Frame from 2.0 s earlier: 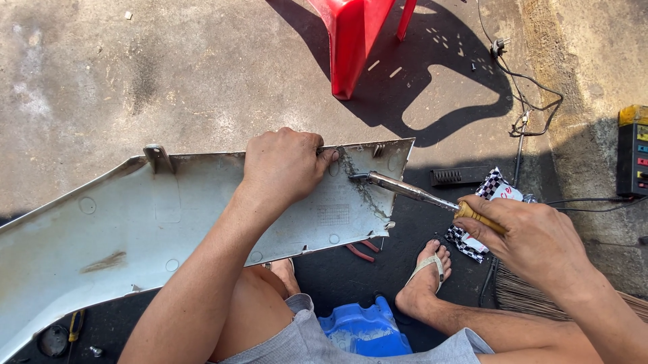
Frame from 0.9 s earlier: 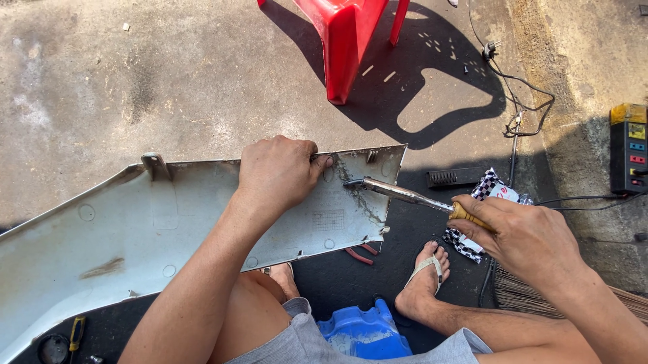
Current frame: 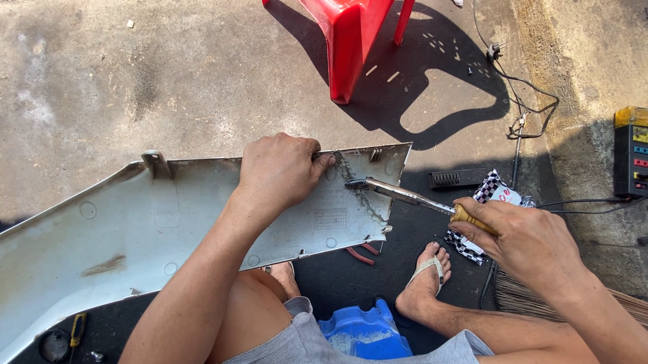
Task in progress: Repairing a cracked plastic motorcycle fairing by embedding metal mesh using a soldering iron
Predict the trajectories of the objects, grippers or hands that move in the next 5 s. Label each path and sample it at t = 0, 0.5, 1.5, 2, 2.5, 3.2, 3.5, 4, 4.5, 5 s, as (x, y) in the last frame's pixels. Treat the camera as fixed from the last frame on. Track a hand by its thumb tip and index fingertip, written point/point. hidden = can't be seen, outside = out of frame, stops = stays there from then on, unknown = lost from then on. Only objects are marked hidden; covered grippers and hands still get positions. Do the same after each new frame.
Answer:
white plastic motorcycle fairing: (181, 225) (186, 226) (240, 207) (255, 163) (190, 220) (189, 228) stops
soldering iron with yellow handle: (426, 202) (430, 202) hidden hidden (459, 175) (439, 199) (438, 200) (436, 200) (445, 199) (439, 204)
left hand: (329, 156)/(307, 161) (328, 156)/(307, 160) (378, 161)/(364, 157) (312, 179)/(320, 160) (348, 162)/(331, 160) (337, 172)/(313, 174) stops

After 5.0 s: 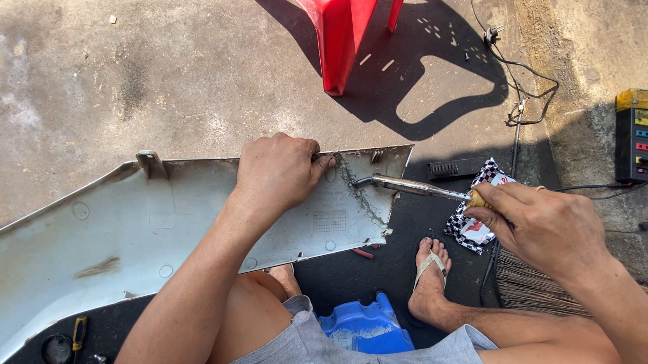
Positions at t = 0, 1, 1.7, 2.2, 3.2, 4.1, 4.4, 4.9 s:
right hand: (480, 212)/(485, 188) (469, 215)/(478, 193) (465, 213)/(477, 194) (467, 217)/(476, 194) stops

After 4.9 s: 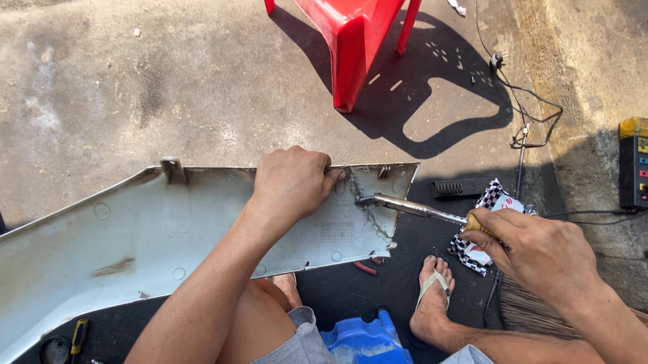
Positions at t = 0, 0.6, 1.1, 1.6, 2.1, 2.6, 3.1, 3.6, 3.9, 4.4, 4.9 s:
soldering iron with yellow handle: (439, 215) (436, 211) (440, 217) (447, 220) (447, 217) (442, 219) (439, 216) (444, 219) (444, 217) (448, 219) (457, 171)
right hand: (470, 236)/(481, 215) (468, 232)/(478, 209) (473, 236)/(487, 218) (470, 238)/(480, 218) (468, 236)/(476, 217) (465, 238)/(472, 220) (463, 235)/(475, 218) (468, 238)/(477, 218) (463, 235)/(470, 218) (462, 236)/(471, 215) (466, 200)/(469, 194)

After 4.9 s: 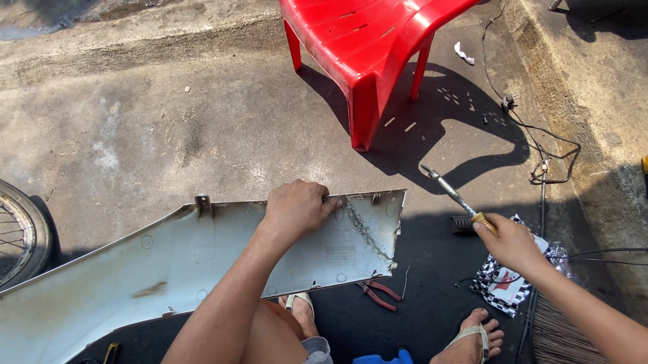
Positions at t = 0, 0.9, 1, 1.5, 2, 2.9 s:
white plastic motorcycle fairing: (218, 258) (195, 268) (196, 267) (202, 269) (209, 264) (209, 262)
soldering iron with yellow handle: (459, 199) (405, 209) (405, 209) (405, 209) hidden hidden
left hand: (338, 201)/(318, 203) (314, 203)/(301, 202) (315, 202)/(302, 202) (317, 204)/(305, 204) (326, 201)/(314, 201) (328, 200)/(316, 199)
right hand: (478, 227)/(481, 222) (371, 251)/(372, 248) (370, 247)/(371, 244) (382, 224)/(389, 220) (380, 237)/(368, 232) (374, 238)/(375, 235)

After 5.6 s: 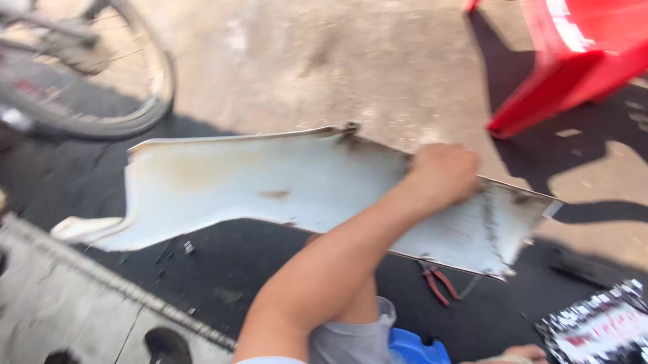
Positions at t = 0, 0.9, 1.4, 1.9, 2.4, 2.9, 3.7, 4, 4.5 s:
white plastic motorcycle fairing: (319, 187) (332, 185) stops
left hand: (478, 182)/(460, 176) (476, 190)/(450, 181) (479, 192)/(453, 183) (476, 191)/(451, 183) (474, 190)/(450, 180) (475, 187)/(450, 178) (477, 190)/(453, 182) (477, 190)/(453, 182) (479, 195)/(454, 188)
right hand: (606, 308)/(616, 283) (610, 341)/(627, 325) (606, 335)/(621, 319) (621, 348)/(636, 341) (605, 349)/(633, 351) (603, 346)/(632, 341) (620, 334)/(647, 314) (619, 330)/(642, 317) (611, 329)/(636, 314)

